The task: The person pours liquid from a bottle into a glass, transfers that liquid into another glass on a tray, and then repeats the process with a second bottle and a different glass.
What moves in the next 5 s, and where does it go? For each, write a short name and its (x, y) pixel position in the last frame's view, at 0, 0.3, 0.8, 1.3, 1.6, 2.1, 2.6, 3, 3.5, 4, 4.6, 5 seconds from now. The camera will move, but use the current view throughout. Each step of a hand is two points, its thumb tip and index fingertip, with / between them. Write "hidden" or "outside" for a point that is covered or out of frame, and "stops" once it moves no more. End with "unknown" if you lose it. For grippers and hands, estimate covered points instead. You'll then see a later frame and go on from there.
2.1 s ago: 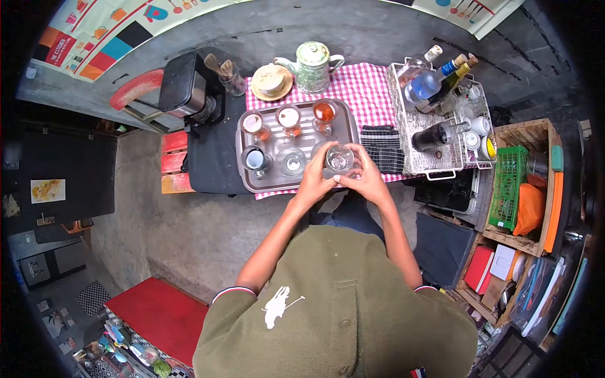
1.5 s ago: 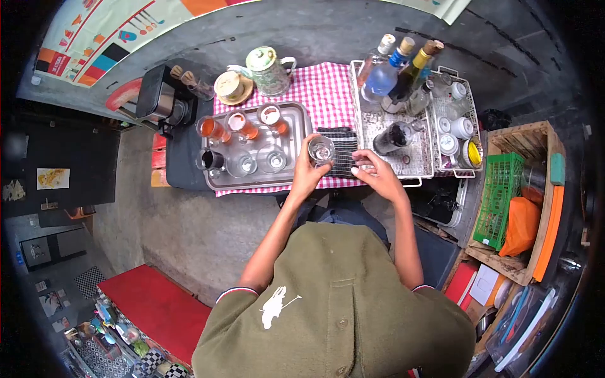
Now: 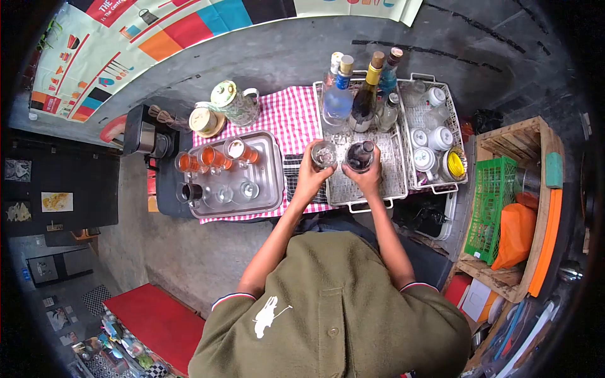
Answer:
small clear glass: (324, 155) (319, 157) (315, 156) (317, 157) (318, 159) (318, 164) (317, 169) stops
clear bottle of dark liquid: (360, 156) (358, 152) (362, 159) (358, 173) (358, 183) (357, 192) stops
left hand: (334, 168)/(323, 140) (329, 171)/(318, 142) (329, 170)/(315, 139) (328, 171)/(317, 140) (331, 174)/(317, 144) (332, 178)/(319, 147) (328, 182)/(318, 152) (328, 183)/(319, 156) stops
right hand: (343, 166)/(367, 143) (343, 163)/(364, 139) (346, 176)/(361, 142) (345, 193)/(355, 157) (346, 203)/(356, 169) (348, 212)/(355, 178) (349, 216)/(355, 188) (351, 218)/(355, 192) stops

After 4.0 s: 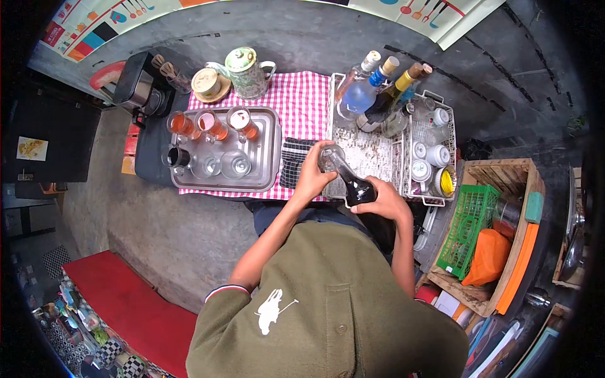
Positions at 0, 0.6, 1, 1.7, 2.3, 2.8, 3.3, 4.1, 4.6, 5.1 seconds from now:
small clear glass: (330, 160) (332, 159) (332, 159) (334, 159) (335, 159) (336, 159) (335, 159) (335, 158) (331, 147) (327, 144)
clear bottle of dark liquid: (360, 192) (362, 191) (362, 192) (362, 192) (363, 192) (363, 191) (362, 191) (362, 191) (370, 184) (381, 158)
left hand: (336, 174)/(332, 145) (336, 173)/(334, 145) (335, 173)/(334, 145) (336, 174)/(335, 145) (338, 173)/(337, 145) (339, 173)/(337, 145) (338, 173)/(337, 145) (338, 173)/(336, 144) (342, 162)/(334, 131) (341, 160)/(329, 128)
right hand: (354, 211)/(360, 188) (355, 210)/(360, 190) (354, 211)/(359, 191) (355, 211)/(358, 191) (355, 211)/(361, 193) (356, 210)/(361, 195) (355, 210)/(361, 193) (356, 211)/(361, 193) (361, 203)/(366, 177) (369, 164)/(382, 135)

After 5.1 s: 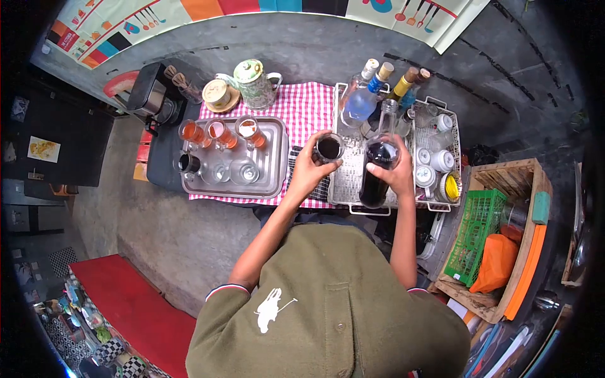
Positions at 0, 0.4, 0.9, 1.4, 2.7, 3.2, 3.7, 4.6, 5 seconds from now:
small clear glass: (328, 148) (322, 152) (321, 155) (321, 157) (279, 174) (217, 179) (201, 180) (218, 177) (220, 178)
clear bottle of dark liquid: (380, 161) (367, 151) (363, 155) (365, 157) stops
left hand: (341, 164)/(330, 133) (336, 168)/(324, 138) (334, 170)/(323, 140) (333, 172)/(322, 141) (289, 190)/(281, 157) (221, 195)/(218, 161) (197, 200)/(190, 159) (221, 186)/(208, 155) (221, 183)/(204, 157)
right hand: (368, 167)/(381, 139) (354, 155)/(373, 133) (348, 156)/(373, 140) (348, 163)/(376, 147) (289, 195)/(299, 160) (220, 194)/(224, 164) (194, 192)/(204, 167) (210, 188)/(223, 166) (211, 189)/(226, 166)

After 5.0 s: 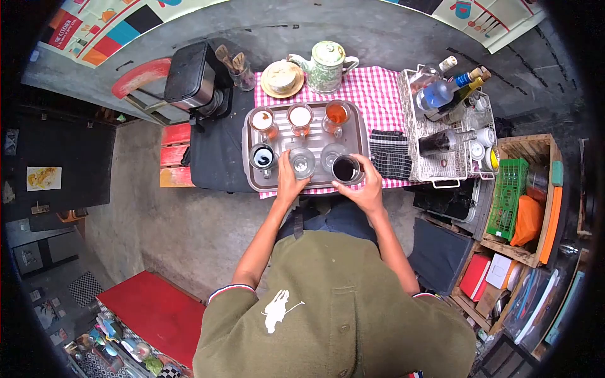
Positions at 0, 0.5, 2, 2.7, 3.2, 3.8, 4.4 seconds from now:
small clear glass: (347, 170) (352, 172) (316, 183) (316, 186) stops
clear glass mug: (302, 163) (300, 169) (304, 177) stops
left hand: (309, 175)/(287, 148) (309, 182)/(284, 156) (321, 195)/(286, 160) stops
right hand: (335, 183)/(352, 156) (340, 186)/(358, 160) (311, 201)/(320, 170) (308, 201)/(317, 171) stops

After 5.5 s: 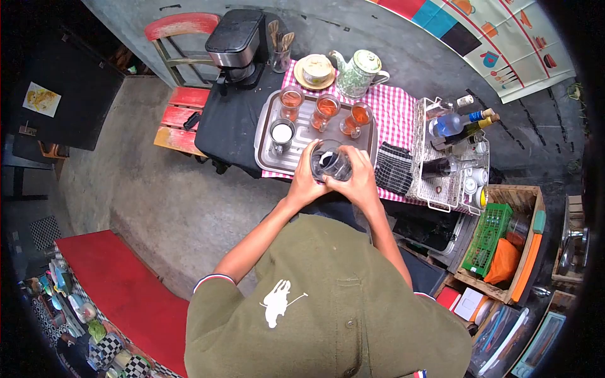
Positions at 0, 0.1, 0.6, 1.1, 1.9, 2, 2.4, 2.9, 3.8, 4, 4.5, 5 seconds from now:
right hand: (327, 179)/(340, 152) (328, 179)/(341, 152) (327, 177)/(341, 150) (327, 175)/(340, 147) (325, 172)/(336, 143) (325, 173)/(336, 143) (325, 173)/(335, 144) (326, 174)/(337, 144) (325, 174)/(336, 143) stops

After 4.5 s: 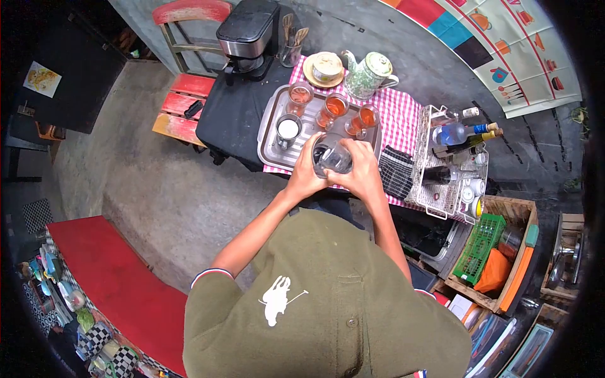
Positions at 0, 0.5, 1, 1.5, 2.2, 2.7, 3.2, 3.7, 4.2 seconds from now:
small clear glass: (337, 157) (337, 155) (339, 156) (338, 158) (345, 150) (365, 140) (372, 153) (373, 157) (372, 159)
left hand: (337, 174)/(319, 132) (337, 173)/(320, 132) (338, 176)/(321, 134) (339, 182)/(326, 137) (341, 180)/(323, 135) (334, 167)/(310, 128) (327, 165)/(310, 133) stops
right hand: (330, 174)/(343, 144) (330, 173)/(341, 142) (332, 175)/(343, 146) (335, 178)/(348, 152) (339, 166)/(354, 141) (352, 150)/(369, 131) (360, 160)/(376, 144) (361, 164)/(377, 150) (362, 165)/(377, 151)

